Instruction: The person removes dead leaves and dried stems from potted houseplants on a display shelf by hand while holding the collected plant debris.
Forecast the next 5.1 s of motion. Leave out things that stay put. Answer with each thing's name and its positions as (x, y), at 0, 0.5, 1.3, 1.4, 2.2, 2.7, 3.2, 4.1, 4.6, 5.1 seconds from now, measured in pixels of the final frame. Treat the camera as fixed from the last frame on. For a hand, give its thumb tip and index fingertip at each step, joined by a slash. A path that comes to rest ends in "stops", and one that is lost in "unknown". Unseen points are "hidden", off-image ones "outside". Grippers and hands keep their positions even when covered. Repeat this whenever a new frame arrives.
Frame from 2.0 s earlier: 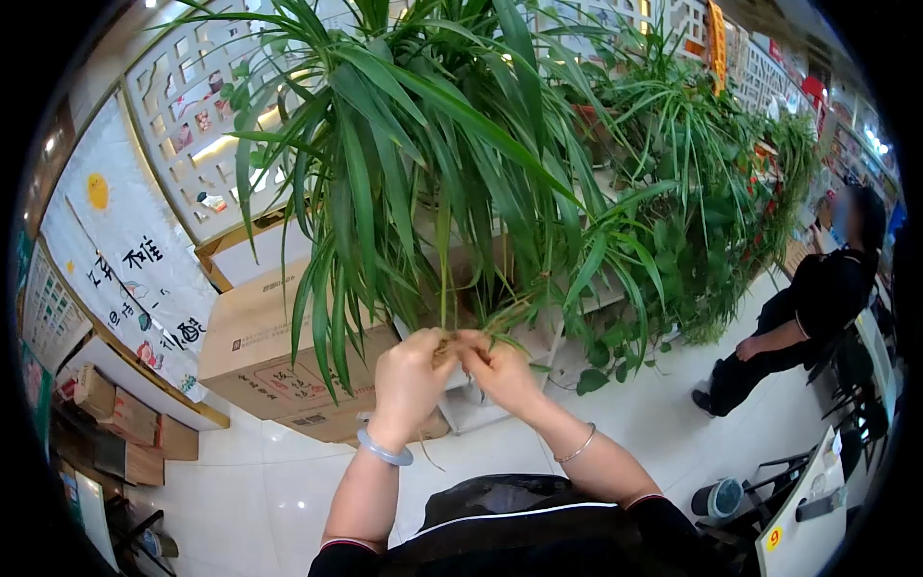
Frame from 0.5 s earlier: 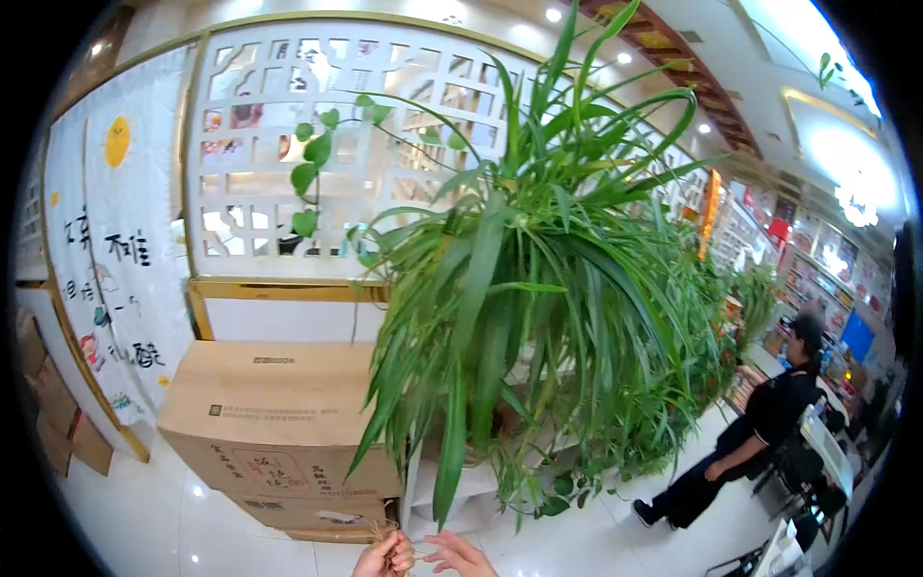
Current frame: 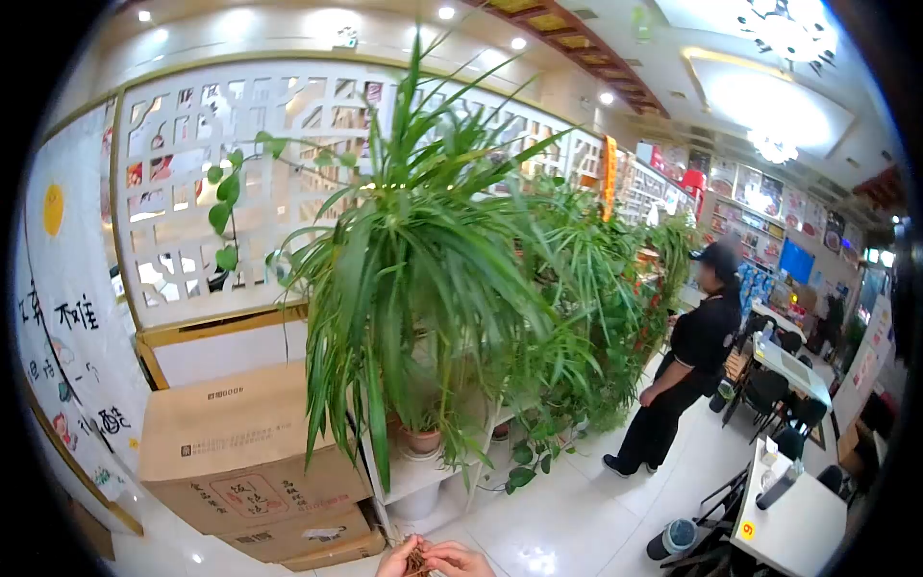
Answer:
bunch of dried leaves and stems: (417, 560) (345, 544) (229, 494) (213, 473) (219, 440) stops

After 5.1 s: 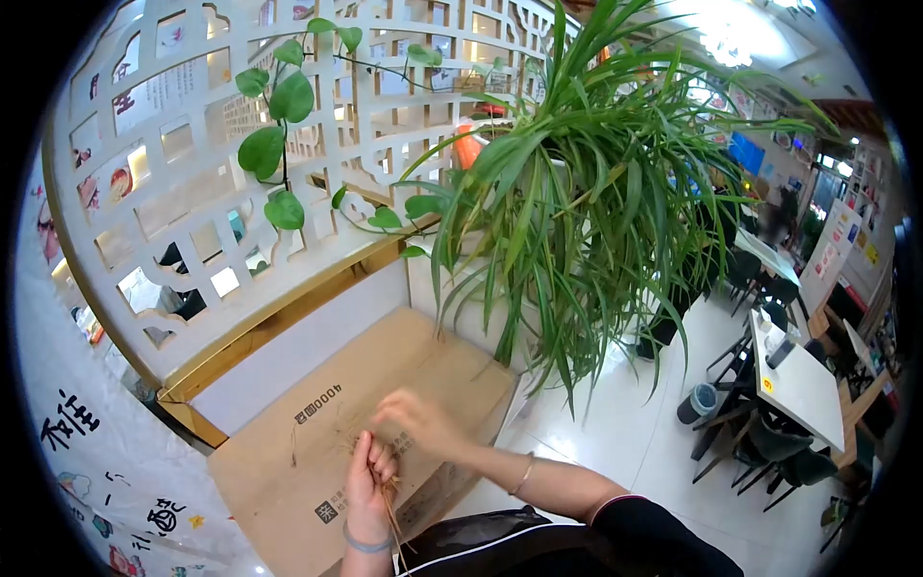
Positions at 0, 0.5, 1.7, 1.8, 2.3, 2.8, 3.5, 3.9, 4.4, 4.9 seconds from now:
bunch of dried leaves and stems: (387, 483) (386, 482) (381, 478) (381, 479) (380, 476) (383, 474) (407, 489) (462, 503) (606, 506) (656, 494)
left hand: (361, 434)/(369, 447) (358, 434)/(370, 447) (353, 435)/(366, 446) (354, 435)/(366, 446) (358, 435)/(371, 444) (358, 436)/(372, 439) (382, 443)/(395, 447) (433, 459)/(447, 463) (596, 466)/(607, 472) (658, 458)/(662, 462)
right hand: (393, 407)/(386, 402) (394, 411)/(388, 384) (511, 241)/(505, 236) (512, 241)/(505, 235) (435, 335)/(427, 326) (373, 418)/(366, 413) (395, 435)/(386, 427) (518, 486)/(505, 478) (640, 529)/(628, 527) (757, 472)/(757, 457)

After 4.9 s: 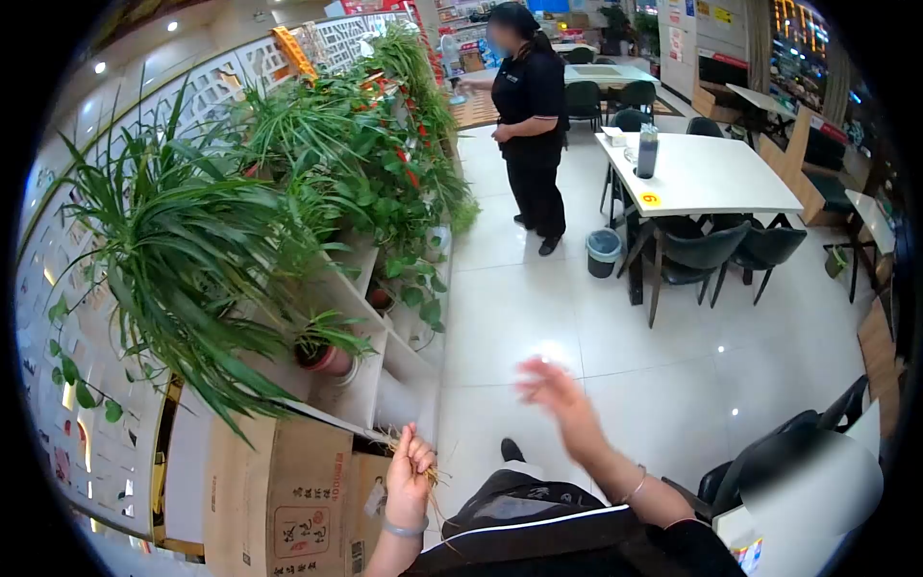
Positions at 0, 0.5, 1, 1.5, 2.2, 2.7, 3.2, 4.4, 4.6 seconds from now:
bunch of dried leaves and stems: (425, 466) (453, 363) (438, 300) (422, 267) (405, 263) (400, 296) (408, 265) (411, 202) (404, 222)
left hand: (405, 428)/(414, 430) (440, 328)/(447, 328) (424, 273)/(430, 272) (400, 252)/(405, 251) (376, 261)/(380, 257) (371, 301)/(373, 295) (379, 271)/(382, 265) (402, 193)/(404, 198) (386, 222)/(394, 220)
right hand: (549, 404)/(542, 380) (518, 370)/(502, 369) (496, 289)/(484, 293) (477, 229)/(467, 238) (391, 162)/(384, 162) (369, 157)/(366, 160) (367, 155)/(362, 159) (409, 191)/(397, 189) (399, 185)/(393, 185)

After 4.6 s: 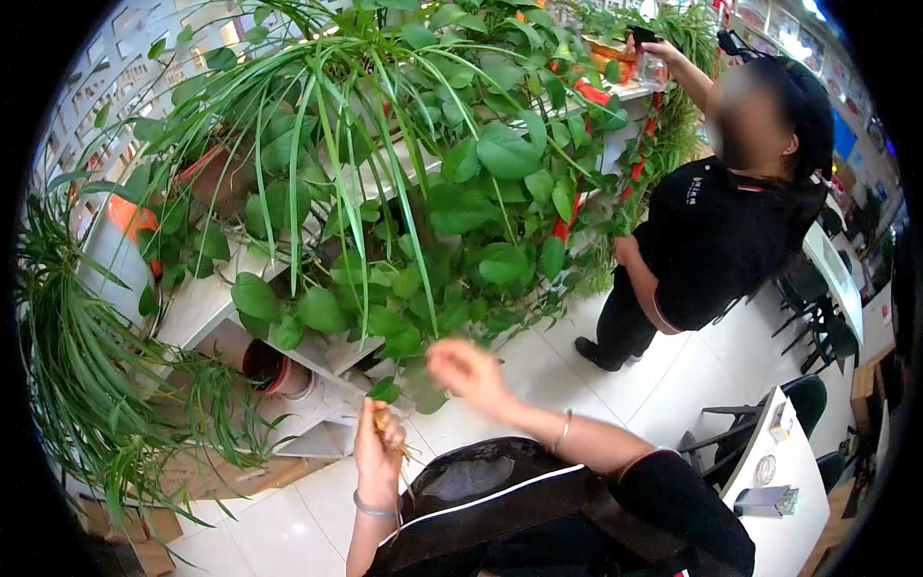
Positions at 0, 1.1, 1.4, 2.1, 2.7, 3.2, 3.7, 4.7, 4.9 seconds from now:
bunch of dried leaves and stems: (388, 430) (414, 446) (413, 451) (404, 450) (396, 449) (402, 452) (403, 457) (346, 486) (334, 486)
left hand: (367, 403)/(382, 409) (397, 404)/(413, 409) (386, 406)/(399, 418) unknown
right hand: (440, 364)/(436, 347) (425, 405)/(424, 400) (436, 375)/(429, 362) (475, 279)/(469, 282) (482, 288)/(477, 285) (392, 419)/(377, 409) (404, 423)/(383, 403) (365, 349)/(363, 334) (374, 342)/(374, 333)

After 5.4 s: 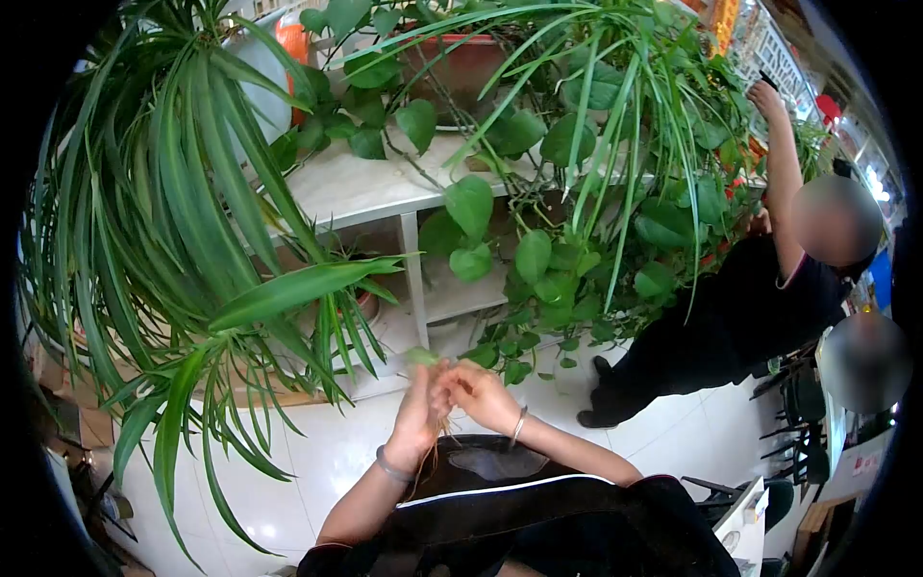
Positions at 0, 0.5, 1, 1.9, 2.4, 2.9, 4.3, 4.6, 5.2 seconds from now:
bunch of dried leaves and stems: (438, 411) (413, 420) (413, 426) (414, 423) (414, 426) (417, 424) (624, 563) (589, 546) (570, 548)
left hand: (423, 367)/(443, 367) (400, 377)/(407, 383) (404, 388)/(413, 376) (405, 390)/(415, 383) (409, 395)/(417, 387) (414, 397)/(421, 389) (641, 551)/(633, 554) (619, 517)/(628, 521) (589, 517)/(576, 533)
right hand: (449, 387)/(442, 384) (515, 280)/(513, 252) (503, 295)/(498, 276) (535, 302)/(542, 292) (530, 272)/(539, 276) (530, 295)/(525, 300) (604, 559)/(609, 542) outside/(612, 566) outside/(587, 568)

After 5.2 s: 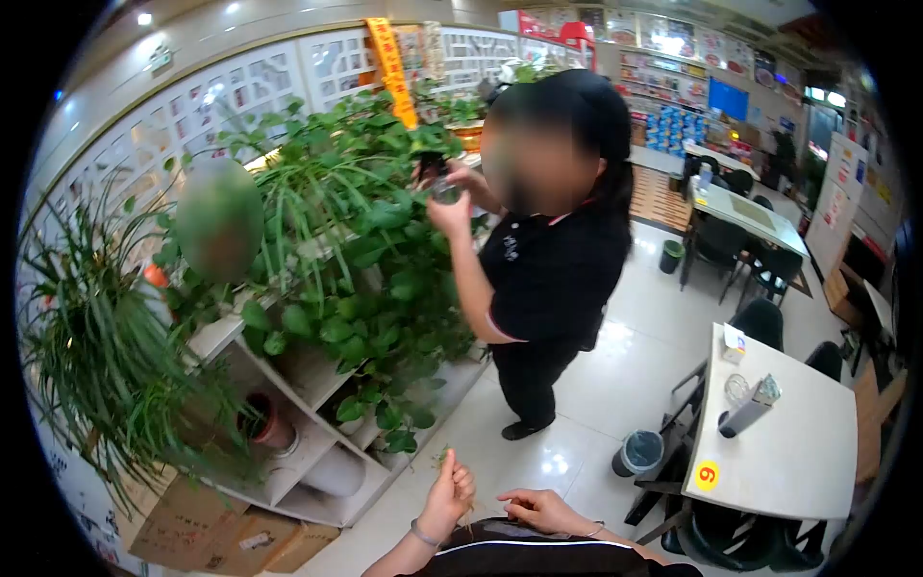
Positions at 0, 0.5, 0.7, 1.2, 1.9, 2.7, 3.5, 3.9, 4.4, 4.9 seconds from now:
bunch of dried leaves and stems: (461, 488) (423, 502) (429, 494) (432, 507) (422, 494) (425, 516) (483, 296) (488, 278) (441, 440) (399, 526)
left hand: (450, 454)/(454, 472) (418, 473)/(412, 495) (422, 464)/(418, 485) (425, 478)/(424, 488) (401, 444)/(409, 462) (428, 493)/(429, 505) (492, 269)/(488, 285) (499, 246)/(494, 262) (452, 429)/(446, 439) (406, 516)/(406, 527)
right hand: (509, 510)/(501, 499) (478, 518)/(468, 508) (481, 517)/(472, 508) (504, 494)/(495, 488) (613, 365)/(604, 349) outside (746, 286)/(745, 290) (745, 300)/(746, 303) (601, 508)/(598, 508) (579, 499)/(577, 501)

